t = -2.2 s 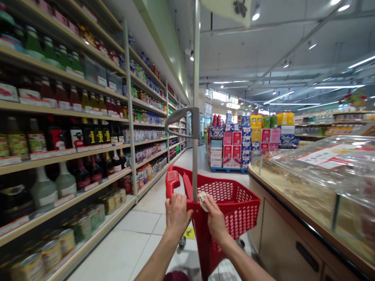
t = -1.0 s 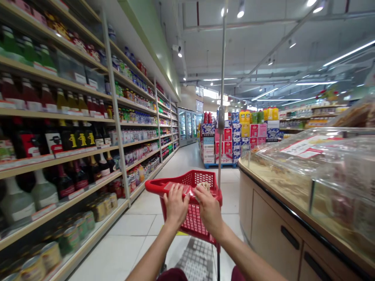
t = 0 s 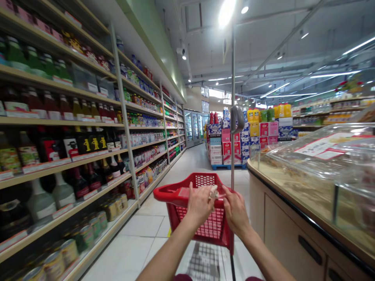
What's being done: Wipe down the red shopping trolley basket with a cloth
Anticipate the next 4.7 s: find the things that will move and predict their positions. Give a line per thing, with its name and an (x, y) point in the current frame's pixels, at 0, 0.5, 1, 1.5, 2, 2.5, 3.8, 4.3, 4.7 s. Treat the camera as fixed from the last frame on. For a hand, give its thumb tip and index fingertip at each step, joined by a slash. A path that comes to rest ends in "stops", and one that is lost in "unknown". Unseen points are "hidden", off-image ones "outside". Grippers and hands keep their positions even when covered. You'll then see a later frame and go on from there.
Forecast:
crumpled white cloth: (213, 193) (189, 185) (213, 201) (204, 198) (192, 190) (192, 192) (209, 193) (214, 195) (202, 191)
left hand: (209, 195)/(210, 188) (205, 194)/(206, 189) (209, 200)/(214, 196) (202, 196)/(204, 193) (200, 195)/(202, 188) (196, 195)/(198, 189) (202, 196)/(205, 190) (212, 199)/(215, 191) (213, 197)/(216, 191)
right hand: (225, 199)/(221, 186) (222, 201)/(220, 186) (229, 199)/(228, 184) (229, 199)/(229, 184) (234, 198)/(233, 183) (228, 199)/(228, 184) (232, 204)/(230, 188) (232, 205)/(232, 188) (241, 203)/(241, 186)

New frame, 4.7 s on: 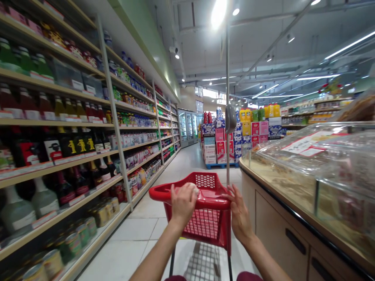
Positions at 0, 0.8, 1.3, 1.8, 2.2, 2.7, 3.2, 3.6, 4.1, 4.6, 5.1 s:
red shopping trolley: (197, 209) (201, 209) (203, 208) (206, 210) stops
crumpled white cloth: (195, 190) (181, 189) (189, 188) (200, 194) (211, 196) (197, 187) (192, 188) (189, 188) (205, 193) (212, 195) (187, 188)
left hand: (206, 197)/(208, 191) (190, 193)/(192, 187) (189, 194)/(192, 188) (193, 200)/(196, 192) (202, 198)/(205, 191) (203, 191)/(206, 188) (197, 192)/(200, 186) (192, 193)/(195, 186) (197, 197)/(201, 190) (204, 201)/(209, 194) (196, 191)/(199, 186)
right hand: (232, 202)/(233, 185) (232, 196)/(230, 182) (218, 193)/(214, 181) (233, 192)/(228, 182) (232, 194)/(227, 183) (234, 195)/(229, 184) (231, 196)/(226, 185) (234, 197)/(228, 185) stops

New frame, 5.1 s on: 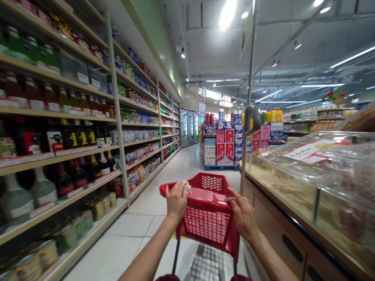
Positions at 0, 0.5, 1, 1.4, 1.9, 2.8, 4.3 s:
red shopping trolley: (206, 210) (205, 210) (204, 209) (206, 210) (204, 209) (203, 200) (205, 183)
crumpled white cloth: (186, 187) (212, 194) (202, 197) (211, 192) (218, 198) (229, 170) (202, 179)
left hand: (195, 191)/(198, 186) (209, 199)/(213, 190) (193, 204)/(191, 185) (198, 205)/(195, 187) (196, 204)/(192, 187) (196, 198)/(193, 184) (197, 185)/(197, 181)
right hand: (234, 200)/(229, 188) (232, 201)/(228, 186) (216, 202)/(209, 195) (215, 203)/(210, 194) (227, 202)/(218, 194) (237, 172)/(228, 171) (214, 182)/(207, 175)

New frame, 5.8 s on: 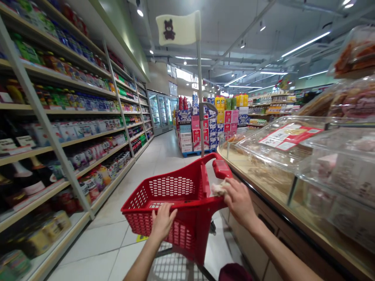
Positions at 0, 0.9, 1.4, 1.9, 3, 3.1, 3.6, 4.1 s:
red shopping trolley: (179, 205) (179, 207) (179, 209) (179, 209) (182, 204) (183, 203) (183, 205) (186, 206)
crumpled white cloth: (219, 189) (206, 196) (210, 209) (221, 199) (224, 195) (222, 219) (208, 222) (168, 223)
left hand: (178, 211)/(178, 205) (187, 221)/(185, 205) (215, 214)/(215, 209) (198, 213)/(202, 209) (181, 221)/(183, 204) (181, 221)/(183, 203) (182, 224)/(184, 204) (143, 237)/(152, 216)
right hand: (224, 196)/(218, 191) (201, 204)/(195, 206) (219, 211)/(211, 205) (228, 205)/(219, 199) (230, 207)/(222, 203) (223, 222)/(216, 222) (206, 227)/(199, 225) (169, 238)/(162, 236)

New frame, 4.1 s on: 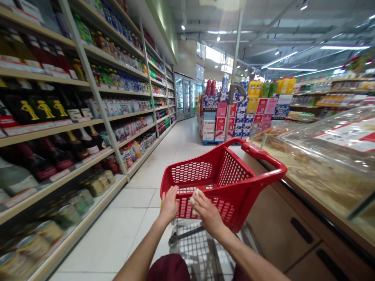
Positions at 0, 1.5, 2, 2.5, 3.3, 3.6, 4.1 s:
red shopping trolley: (213, 189) (213, 186) (210, 187) stops
crumpled white cloth: (196, 199) (222, 208) (236, 202) (264, 158) (259, 164) (231, 179) (255, 168)
left hand: (172, 205)/(180, 189) (192, 206)/(199, 191) (238, 210)/(235, 209) (204, 200)/(206, 186) (198, 207)/(202, 190) (197, 209)/(205, 190) (198, 210)/(207, 192)
right hand: (196, 212)/(190, 208) (228, 216)/(219, 212) (243, 198)/(236, 192) (261, 170)/(255, 162) (256, 174)/(249, 165) (241, 184)/(231, 178) (249, 178)/(241, 172)

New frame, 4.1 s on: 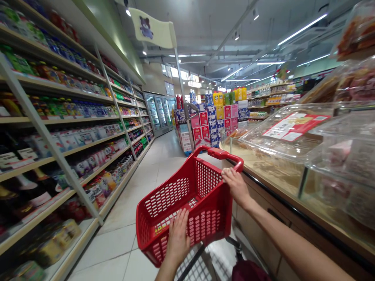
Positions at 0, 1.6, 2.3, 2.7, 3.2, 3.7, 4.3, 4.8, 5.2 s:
crumpled white cloth: (225, 173) (203, 199) (232, 177) (231, 177) (236, 165) (230, 166) (213, 194) (215, 192) (197, 204)
left hand: (182, 237)/(187, 212) (181, 238)/(186, 213) (179, 236)/(184, 213) (179, 237)/(185, 213) (179, 236)/(184, 213) (180, 237)/(185, 213) (180, 238)/(185, 214) (180, 240)/(185, 215) (177, 244)/(183, 216)
right hand: (222, 185)/(215, 181) (215, 202)/(204, 199) (238, 192)/(230, 182) (238, 192)/(231, 181) (241, 177)/(233, 168) (231, 170)/(224, 166) (218, 206)/(209, 200) (223, 207)/(213, 200) (205, 223)/(196, 216)

